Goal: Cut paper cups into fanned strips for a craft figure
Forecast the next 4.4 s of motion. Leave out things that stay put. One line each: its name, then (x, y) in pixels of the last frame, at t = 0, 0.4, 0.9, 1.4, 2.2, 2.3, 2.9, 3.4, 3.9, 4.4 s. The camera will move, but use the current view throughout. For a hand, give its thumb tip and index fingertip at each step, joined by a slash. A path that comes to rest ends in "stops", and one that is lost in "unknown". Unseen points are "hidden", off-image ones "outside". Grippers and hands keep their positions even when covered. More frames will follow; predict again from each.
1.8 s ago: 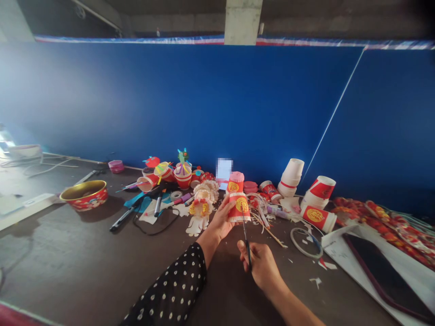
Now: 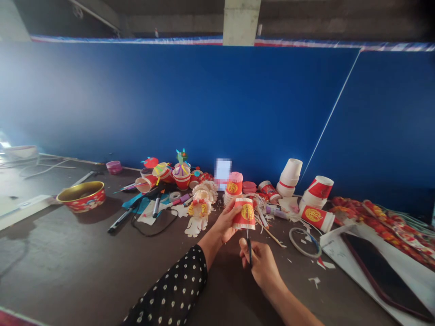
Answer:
red and white paper cup with gold emblem: (244, 214) (245, 214) (244, 215) (243, 214) (235, 208) (235, 208) stops
left hand: (242, 206)/(243, 196) (243, 207)/(245, 197) (241, 206)/(242, 194) (240, 206)/(242, 196) (230, 199)/(235, 195) (230, 199)/(235, 195) (233, 202)/(233, 194) stops
right hand: (240, 239)/(240, 259) (241, 238)/(240, 260) (241, 238)/(243, 260) (240, 239)/(241, 258) (236, 244)/(238, 266) stops

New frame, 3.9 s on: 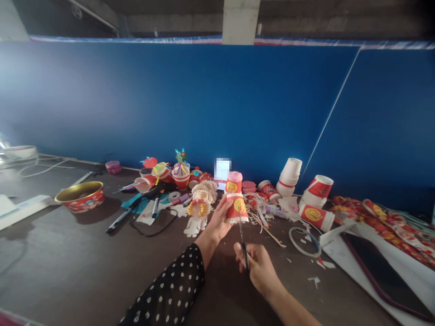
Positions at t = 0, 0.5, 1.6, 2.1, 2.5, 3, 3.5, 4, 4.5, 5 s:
red and white paper cup with gold emblem: (237, 208) (237, 209) (237, 209) (237, 208) (237, 208) (243, 214) stops
left hand: (232, 201)/(232, 192) (233, 202)/(234, 193) (233, 201)/(234, 193) (233, 201)/(234, 193) (233, 202)/(235, 193) (241, 207)/(242, 197) (242, 207)/(243, 197) stops

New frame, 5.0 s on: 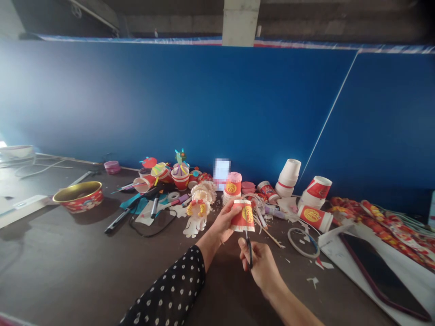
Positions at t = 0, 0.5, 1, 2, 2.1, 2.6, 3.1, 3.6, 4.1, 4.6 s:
red and white paper cup with gold emblem: (243, 216) (244, 214) (246, 212) (237, 211) (236, 209) (240, 216) (240, 222) (242, 220) (252, 229) (267, 231)
black-handled scissors: (249, 243) (253, 243) (257, 238) (256, 241) (265, 234) (273, 238) (277, 245) (278, 239) hidden hidden
left hand: (242, 208)/(244, 200) (237, 202)/(242, 197) (241, 220)/(242, 195) (231, 202)/(240, 201) (227, 200)/(241, 202) (234, 204)/(242, 204) (239, 207)/(245, 211) (239, 206)/(244, 209) (255, 221)/(253, 212) (272, 255)/(261, 210)
right hand: (239, 239)/(242, 261) (243, 236)/(245, 258) (247, 233)/(250, 254) (253, 250)/(252, 266) (257, 240)/(258, 257) (273, 247)/(282, 245) (277, 258)/(281, 247) (283, 251)/(282, 242) (263, 233)/(270, 209) (272, 235)/(266, 214)

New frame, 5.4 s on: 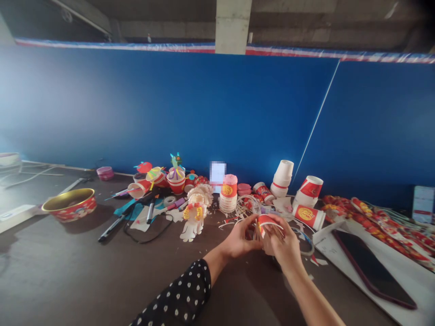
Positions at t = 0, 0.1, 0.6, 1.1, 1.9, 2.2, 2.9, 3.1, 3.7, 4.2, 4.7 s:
red and white paper cup with gold emblem: (270, 232) (269, 232) (262, 233) (263, 234) (259, 232) (258, 234) (260, 237) (258, 237) (257, 237) (259, 238) (255, 241)
left hand: (265, 246)/(262, 215) (266, 249)/(263, 217) (263, 235)/(263, 220) (260, 225)/(258, 223) (252, 230)/(257, 224) (257, 229)/(257, 218) (256, 238)/(261, 222) (252, 236)/(261, 226) (250, 228)/(254, 229) (249, 229)/(253, 228) (251, 233)/(248, 232)
right hand: (267, 225)/(267, 217) (267, 224)/(267, 218) (262, 226)/(264, 218) (264, 225)/(263, 219) (263, 229)/(263, 216) (261, 229)/(261, 219) (260, 228)/(261, 220) (259, 228)/(260, 221) (259, 226)/(258, 222) (260, 225)/(258, 223) (257, 230)/(254, 224)

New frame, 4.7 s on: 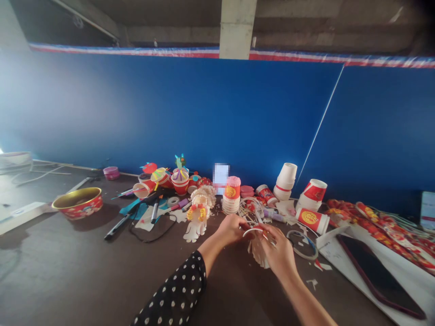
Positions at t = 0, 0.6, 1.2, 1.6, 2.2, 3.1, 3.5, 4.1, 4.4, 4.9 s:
red and white paper cup with gold emblem: (258, 244) (255, 243) (258, 242) (256, 242) (261, 241) (258, 240) (255, 240) (256, 238) (254, 238) (251, 238)
left hand: (254, 236)/(251, 234) (257, 239)/(252, 243) (255, 238)/(254, 243) (253, 235)/(246, 245) (253, 242)/(245, 247) (251, 246)/(240, 244) (253, 243)/(242, 243) unknown
right hand: (260, 232)/(257, 227) (262, 239)/(255, 225) (259, 233)/(256, 226) (261, 236)/(255, 226) (263, 227)/(257, 230) (260, 230)/(254, 226) (256, 234)/(254, 226) (258, 232)/(256, 222) (254, 238)/(255, 223) (254, 241)/(258, 221)

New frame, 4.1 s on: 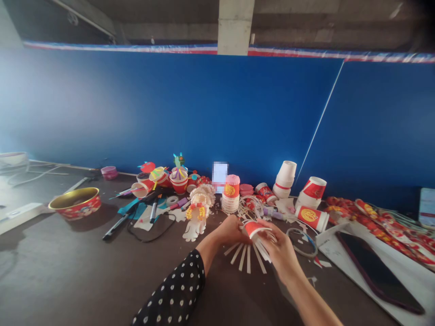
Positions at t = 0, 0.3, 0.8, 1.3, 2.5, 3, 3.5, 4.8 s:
right hand: (258, 230)/(256, 220) (253, 236)/(254, 221) (254, 239)/(257, 219) (262, 236)/(260, 221) (255, 233)/(252, 229) (255, 233)/(252, 231) (255, 231)/(251, 231) (261, 248)/(251, 229)

